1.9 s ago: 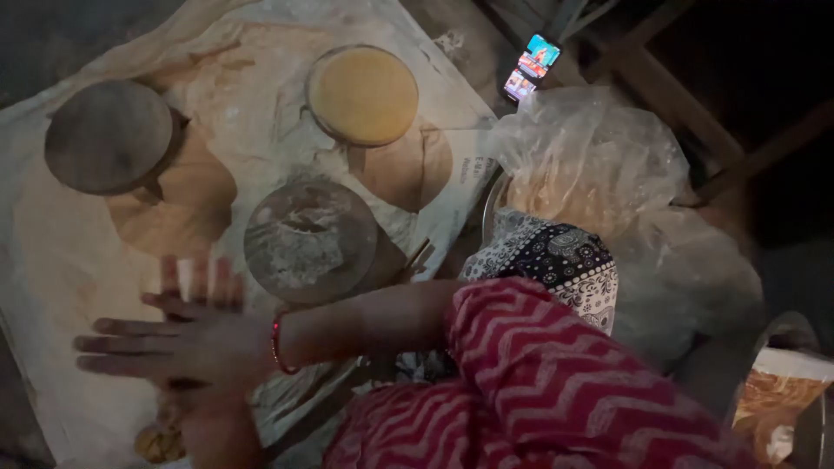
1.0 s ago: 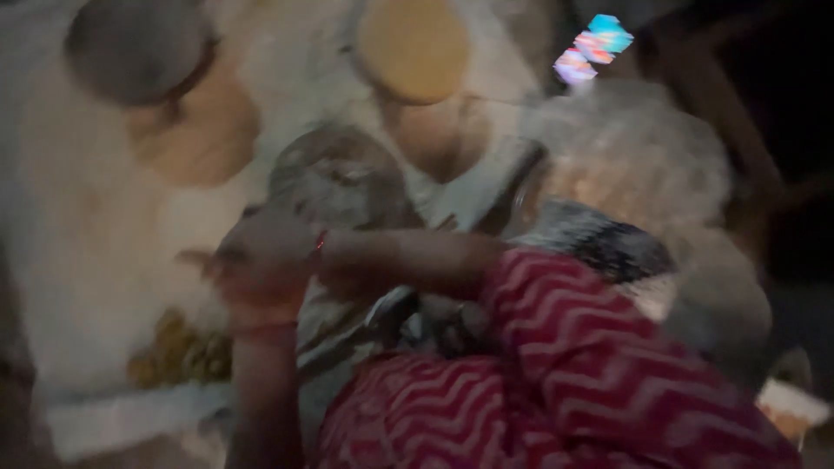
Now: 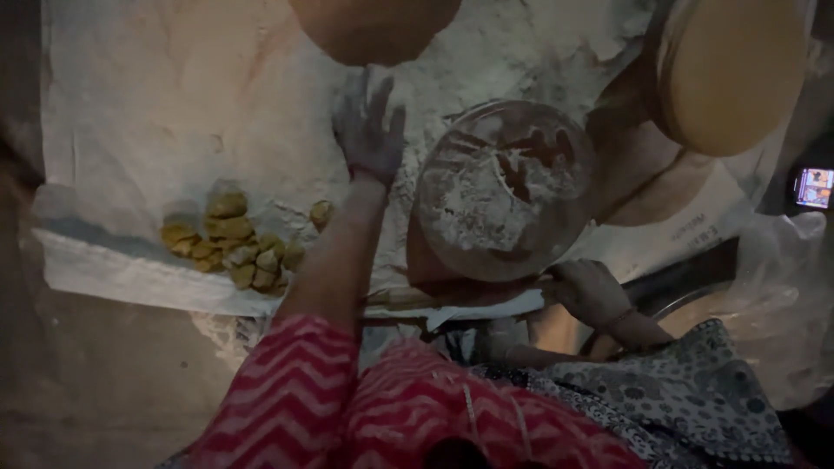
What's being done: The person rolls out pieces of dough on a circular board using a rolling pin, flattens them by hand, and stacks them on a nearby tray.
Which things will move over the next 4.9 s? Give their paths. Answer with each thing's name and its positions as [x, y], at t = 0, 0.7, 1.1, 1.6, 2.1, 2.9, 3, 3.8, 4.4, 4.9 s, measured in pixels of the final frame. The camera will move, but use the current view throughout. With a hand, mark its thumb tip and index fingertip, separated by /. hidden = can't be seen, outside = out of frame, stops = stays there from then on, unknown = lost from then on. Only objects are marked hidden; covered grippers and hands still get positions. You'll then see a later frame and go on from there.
wooden rolling pin: [459, 292] [457, 300] [490, 296] [534, 220] [509, 241] [548, 151] [527, 209] [549, 164] [484, 281] [443, 327]
piece of yellow dough: [383, 206] [467, 183] [492, 214] [516, 176] [509, 186] [503, 197] [516, 184] [513, 194] [505, 200] [527, 192]
left hand: [402, 114]/[389, 79] [487, 216]/[493, 186] [503, 267]/[502, 224] [423, 199]/[432, 123] [404, 217]/[417, 160] [441, 46]/outside [427, 161]/[421, 86] [434, 83]/outside [517, 150]/[518, 109] [558, 198]/[544, 193]
right hand: [553, 290]/[549, 273] [517, 299]/[525, 288] [554, 304]/[559, 280] [593, 231]/[607, 174] [578, 270]/[587, 198] [602, 162]/[657, 84] [587, 238]/[605, 158] [608, 161]/[642, 96] [558, 288]/[557, 272] [530, 314]/[527, 300]

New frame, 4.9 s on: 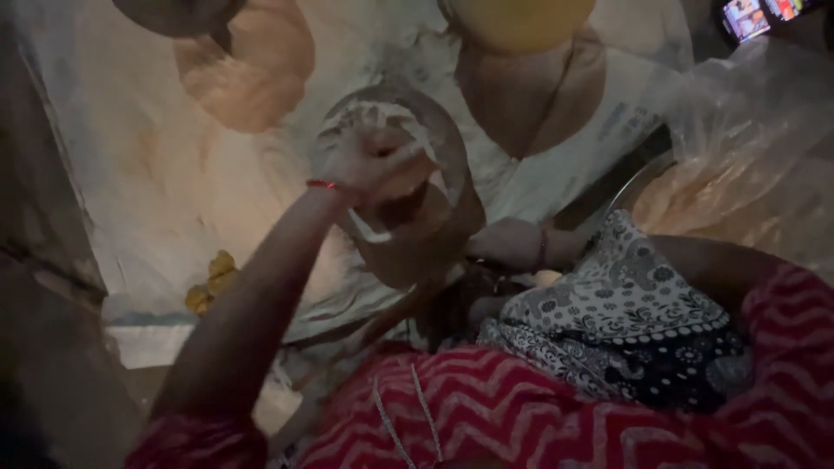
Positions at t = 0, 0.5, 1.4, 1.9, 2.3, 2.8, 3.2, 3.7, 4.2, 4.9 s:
wooden rolling pin: [397, 310] [408, 293] [377, 141] [391, 198] [404, 256] [413, 244] [364, 123] [404, 235] [403, 209] [382, 118]
piece of yellow dough: [395, 167] [404, 177] [375, 175] [378, 161] [387, 146] [388, 170] [380, 170] [382, 164] [396, 170] [397, 154]
left hand: [411, 159]/[412, 161] [448, 216]/[449, 176] [287, 112]/[248, 52] [320, 205]/[288, 157] [412, 180]/[427, 127] [417, 182]/[394, 138] [272, 94]/[230, 43] [390, 216]/[404, 169] [348, 216]/[318, 156] [286, 79]/[252, 31]
right hand: [485, 272]/[477, 261] [477, 265]/[474, 252] [463, 107]/[468, 88] [473, 191]/[477, 167] [480, 239]/[479, 228] [489, 226]/[476, 210] [453, 68]/[445, 21] [491, 225]/[484, 211] [501, 198]/[498, 180] [484, 94]/[483, 28]

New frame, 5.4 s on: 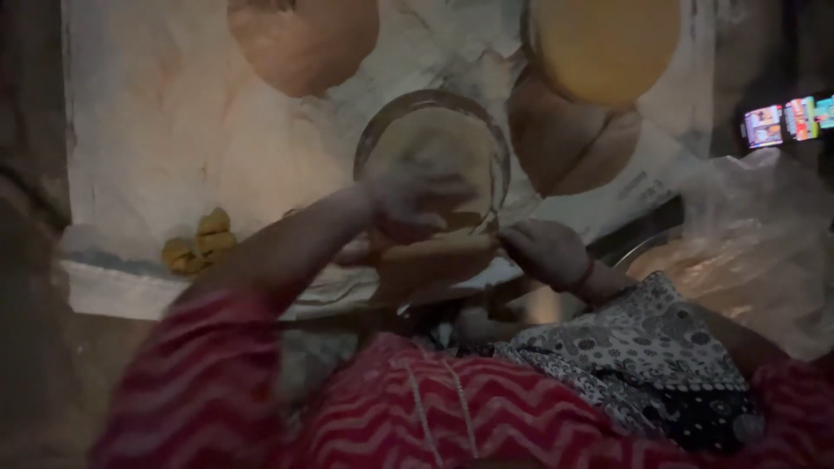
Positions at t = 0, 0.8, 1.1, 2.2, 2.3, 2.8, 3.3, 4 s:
wooden rolling pin: [420, 248] [424, 117] [440, 270] [425, 213] [426, 172] [415, 235] [423, 236] [430, 175]
piece of yellow dough: [430, 167] [415, 163] [428, 176] [443, 140] [433, 165] stops
left hand: [438, 229]/[468, 189] [343, 75]/[327, 25] [426, 237]/[445, 194] [341, 175]/[333, 125] [335, 131]/[319, 79] [409, 212]/[419, 165] [432, 189]/[413, 142] [330, 147]/[315, 93]
right hand: [511, 254]/[502, 233] [524, 134]/[544, 76] [527, 274]/[524, 258] [531, 199]/[509, 173] [515, 175]/[510, 141] [504, 247]/[494, 226] [519, 240]/[518, 228] [521, 188]/[529, 179]

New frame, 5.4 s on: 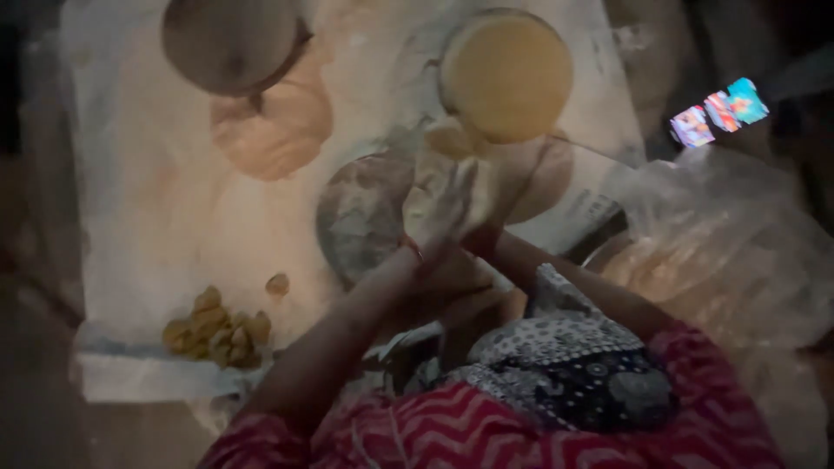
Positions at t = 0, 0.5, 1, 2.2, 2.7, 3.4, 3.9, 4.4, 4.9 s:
piece of yellow dough: [450, 193] [555, 60] [517, 53] [512, 146] stops
left hand: [461, 207]/[459, 171] [396, 241]/[388, 197] [398, 241]/[392, 196] [378, 240]/[362, 206] [307, 292]/[301, 278] [283, 288]/[290, 280] [344, 271]/[370, 245] [281, 278]/[301, 234] [304, 260]/[323, 219]
right hand: [442, 201]/[431, 172] [507, 89]/[523, 49] [453, 83]/[479, 38] [418, 242]/[407, 211] [429, 235]/[394, 189] [435, 230]/[401, 186] [313, 309]/[261, 279] [328, 276]/[289, 246] [387, 251]/[366, 225]

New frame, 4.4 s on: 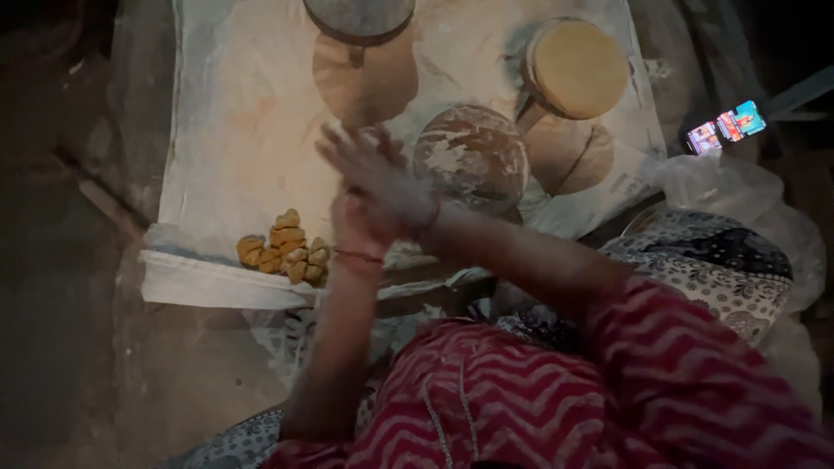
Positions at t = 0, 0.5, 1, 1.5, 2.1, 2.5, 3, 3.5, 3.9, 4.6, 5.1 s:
wooden rolling pin: [430, 270] [430, 270] [430, 270] [430, 270] [441, 320] [436, 338] [447, 310] [443, 271] [447, 250] [447, 225] [442, 220]
piece of yellow dough: hidden hidden hidden [371, 155] [382, 192] [413, 217] [445, 236] [456, 225] [460, 213] [451, 231] [451, 228]
left hand: [336, 169]/[361, 135] [352, 166]/[373, 138] [405, 160]/[417, 141] [344, 157]/[337, 137] [387, 197]/[386, 184] [426, 237]/[418, 208] [452, 266]/[454, 229] [389, 255]/[385, 203] [394, 232]/[388, 181] [377, 192]/[370, 142] [373, 178]/[364, 131]
right hand: [373, 182]/[346, 145] [420, 182]/[405, 157] [435, 203]/[413, 192] [553, 223]/[548, 227] [534, 296]/[529, 287] [494, 328]/[498, 323] [512, 304]/[516, 293] [525, 264]/[522, 222] [524, 253]/[521, 207] [521, 233]/[520, 182] [521, 215]/[522, 172]

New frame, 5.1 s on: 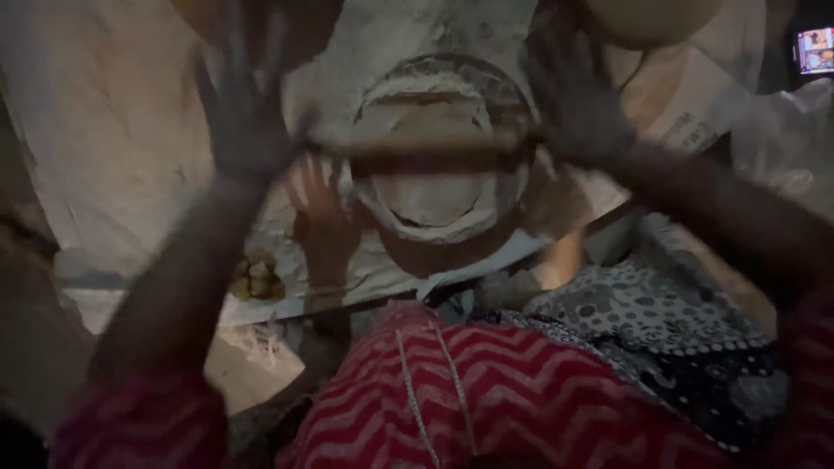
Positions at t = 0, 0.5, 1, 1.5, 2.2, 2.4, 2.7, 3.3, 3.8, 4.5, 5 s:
wooden rolling pin: [424, 141] [425, 143] [431, 220] [425, 284] [447, 277] [438, 277] [455, 258] [425, 248] [431, 240] stops
piece of yellow dough: [430, 164] [436, 170] [429, 162] [452, 143] [493, 119] [431, 98] [463, 145] [429, 151] stops
clump of small yellow dough lumps: [178, 269] [178, 269] [178, 269] [178, 269] [178, 269] [178, 269] [178, 269] [178, 269] [152, 253] [133, 254] [140, 257]
left hand: [315, 109]/[281, 39] [323, 84]/[284, 26] [397, 196]/[361, 143] [486, 115]/[483, 103] [515, 167]/[535, 119] [471, 136]/[483, 79] [455, 198]/[457, 151] [203, 291]/[162, 281] [180, 258]/[142, 230] [177, 261]/[144, 236] [230, 242]/[210, 224]
right hand: [527, 123]/[528, 57] [539, 116]/[543, 51] [532, 213]/[533, 199] [522, 268]/[514, 253] [527, 262]/[524, 250] [527, 258]/[523, 247] [513, 248]/[512, 234] [521, 240]/[518, 223] [528, 234]/[521, 210] [522, 235]/[519, 217] [528, 231]/[522, 215]

